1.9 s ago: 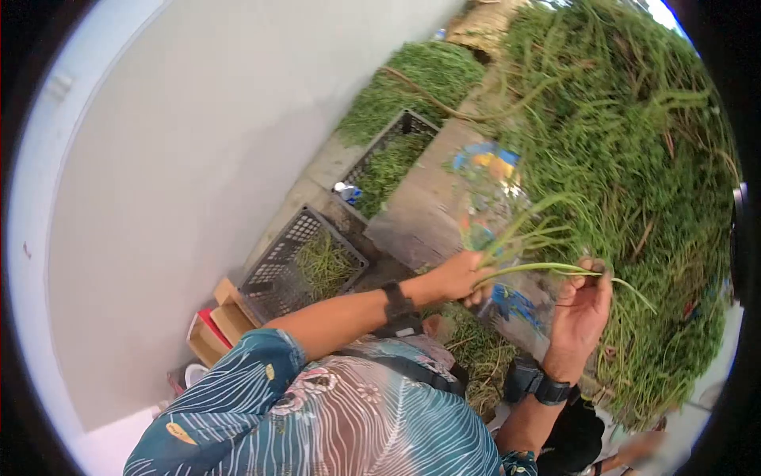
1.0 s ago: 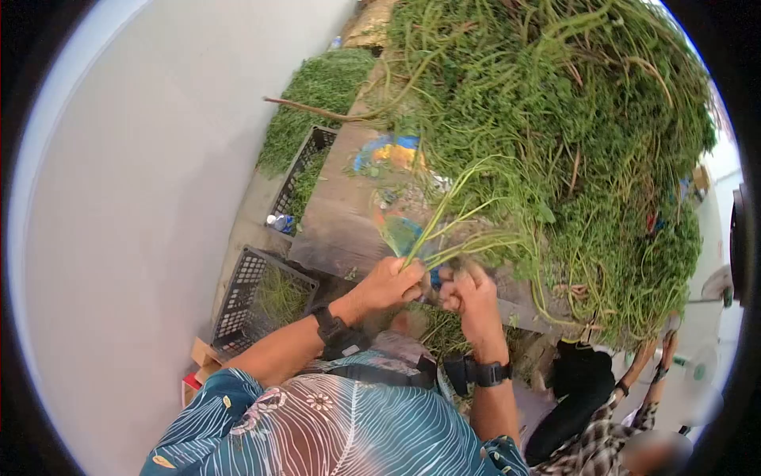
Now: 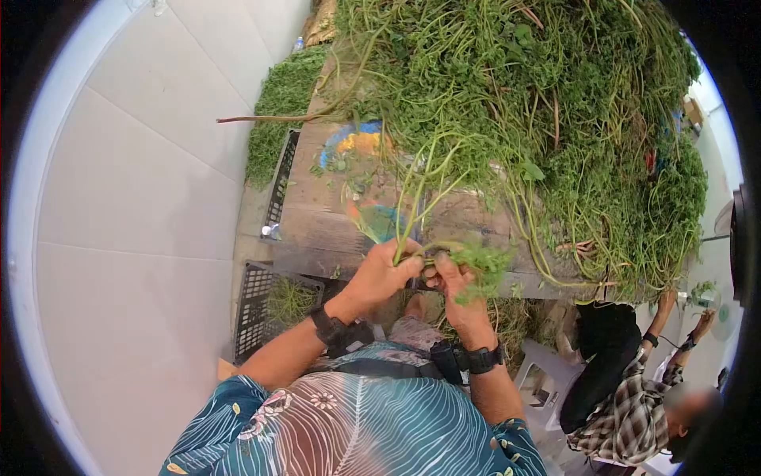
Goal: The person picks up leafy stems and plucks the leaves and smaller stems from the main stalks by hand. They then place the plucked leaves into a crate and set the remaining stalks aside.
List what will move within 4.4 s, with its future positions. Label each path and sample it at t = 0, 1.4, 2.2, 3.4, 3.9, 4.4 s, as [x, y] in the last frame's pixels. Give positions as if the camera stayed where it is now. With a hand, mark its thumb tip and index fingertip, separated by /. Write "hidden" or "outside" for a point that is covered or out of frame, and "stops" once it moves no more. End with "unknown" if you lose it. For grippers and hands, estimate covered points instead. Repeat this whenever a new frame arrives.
right hand: [439, 259]/[432, 264] [468, 249]/[467, 243] [517, 207]/[510, 202] [499, 235]/[496, 225] [488, 221]/[488, 211] [543, 220]/[537, 209]

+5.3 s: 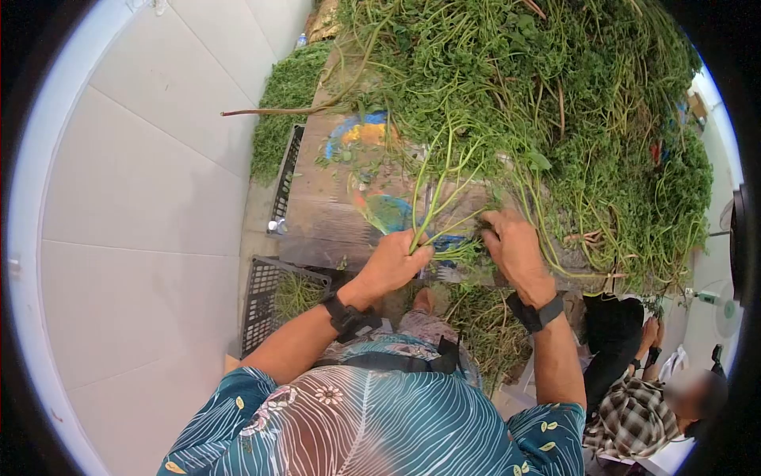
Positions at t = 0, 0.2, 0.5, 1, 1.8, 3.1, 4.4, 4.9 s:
right hand: [488, 235]/[488, 218] [487, 230]/[487, 220] [492, 220]/[492, 210] [471, 254]/[472, 241] [477, 252]/[474, 244] [542, 253]/[536, 248] [484, 253]/[490, 250] [484, 231]/[482, 227]

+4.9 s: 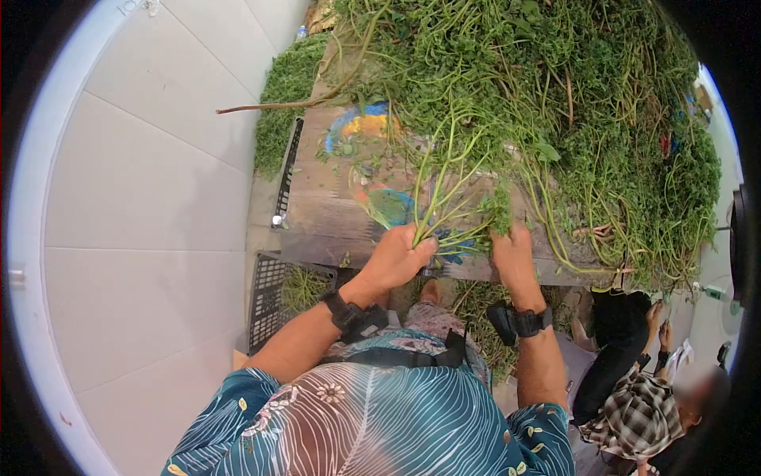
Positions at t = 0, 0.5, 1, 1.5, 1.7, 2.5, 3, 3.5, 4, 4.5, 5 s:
handful of plucked leaves: hidden hidden hidden [517, 224] [528, 219] [493, 248] [498, 245] [501, 239] [492, 244] [500, 227] [535, 240]
right hand: [491, 226]/[489, 222] [500, 247]/[500, 241] [549, 210]/[551, 202] [512, 221]/[518, 211] [521, 217]/[524, 212] [481, 236]/[479, 222] [489, 235]/[490, 218] [491, 235]/[491, 226] [494, 252]/[494, 235] [494, 229]/[496, 217] [540, 216]/[533, 214]

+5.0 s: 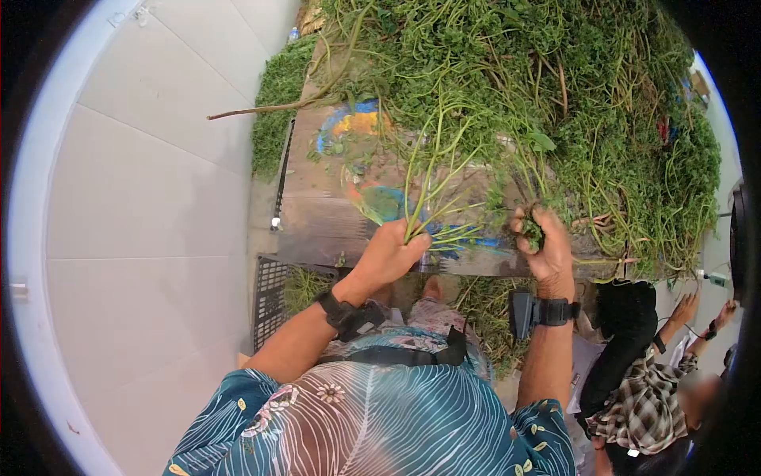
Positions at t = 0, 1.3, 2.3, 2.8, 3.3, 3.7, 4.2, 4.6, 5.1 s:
bunch of leafy green stems: [432, 203] [433, 206] [431, 205] [434, 207] [430, 202] [418, 184] [416, 183] stops
handful of plucked leaves: [531, 232] [499, 220] [503, 215] [506, 213] [531, 217] [402, 204] [243, 146] hidden hidden
left hand: [424, 238]/[412, 244] [426, 239]/[413, 248] [426, 238]/[412, 248] [428, 242]/[417, 246] [422, 238]/[417, 243] [422, 243]/[420, 236] [426, 245]/[432, 232] [419, 240]/[428, 228] [410, 232]/[411, 246]
right hand: [536, 207]/[529, 206] [489, 228]/[493, 219] [497, 220]/[493, 207] [501, 221]/[498, 206] [521, 197]/[524, 188] [371, 193]/[380, 179] [236, 148]/[245, 133] [247, 190]/[261, 201] [415, 230]/[411, 234]

